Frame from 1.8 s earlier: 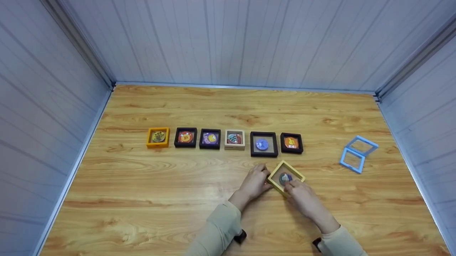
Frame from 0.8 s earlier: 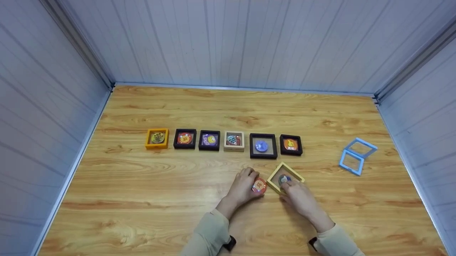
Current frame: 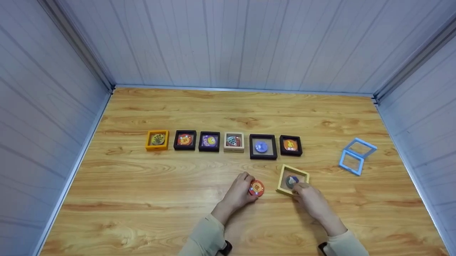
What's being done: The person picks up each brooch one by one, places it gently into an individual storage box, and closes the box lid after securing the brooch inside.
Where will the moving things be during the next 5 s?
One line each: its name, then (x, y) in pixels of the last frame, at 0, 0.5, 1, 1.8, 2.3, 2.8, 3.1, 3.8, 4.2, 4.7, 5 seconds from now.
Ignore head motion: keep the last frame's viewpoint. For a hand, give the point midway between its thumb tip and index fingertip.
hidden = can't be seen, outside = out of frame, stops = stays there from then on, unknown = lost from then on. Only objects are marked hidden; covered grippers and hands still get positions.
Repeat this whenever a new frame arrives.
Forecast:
pale yellow box with grey brooch inside: (293, 181) (306, 178) (317, 170) (322, 155) (321, 149) stops
round red brooch: (256, 188) (250, 185) (246, 187) (242, 190) (241, 192) (241, 195) stops
left hand: (254, 187) (249, 184) (244, 185) (241, 188) (239, 191) (239, 193) stops
right hand: (291, 193) (307, 188) (320, 177) (324, 163) (324, 156) (329, 152) (340, 145) (366, 143) (368, 145) (368, 150) (367, 156)

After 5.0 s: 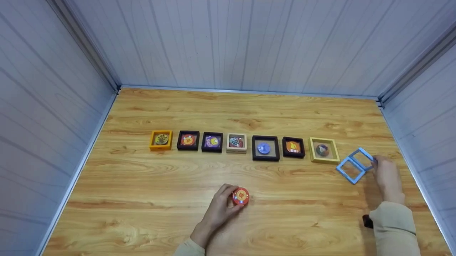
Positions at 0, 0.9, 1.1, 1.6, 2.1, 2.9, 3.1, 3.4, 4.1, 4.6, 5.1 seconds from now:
round red brooch: (241, 196) (241, 196) (240, 195) (242, 195) (244, 194) (253, 191) (255, 190) (256, 190) (263, 187) stops
light blue hinged box: (356, 165) (341, 179) (333, 181) (315, 183) (298, 184) (282, 182) (280, 183) (277, 183) (273, 183) stops
left hand: (239, 195) (239, 194) (239, 194) (241, 194) (243, 193) (252, 189) (253, 189) (255, 188) (262, 185) stops
right hand: (371, 159) (357, 174) (349, 174) (329, 175) (311, 175) (293, 175) (290, 176) (286, 176) (280, 176) stops

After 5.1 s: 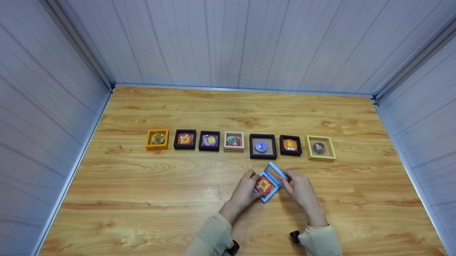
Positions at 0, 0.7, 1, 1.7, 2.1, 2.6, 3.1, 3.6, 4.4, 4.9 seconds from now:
round red brooch: (264, 186) (263, 186) (264, 186) (264, 186) (264, 186) (264, 186) (264, 184) (264, 185) (277, 185) (302, 183)
light blue hinged box: (270, 181) (270, 181) (269, 181) (267, 182) (264, 185) (264, 184) (264, 184) (264, 185) (277, 185) (302, 183)
left hand: (262, 185) (259, 183) (256, 184) (253, 187) (252, 187) (252, 186) (253, 186) (253, 186) (242, 179) (227, 179)
right hand: (278, 174) (278, 175) (280, 174) (279, 176) (274, 183) (266, 191) (264, 195) (263, 197) (282, 195) (311, 190)

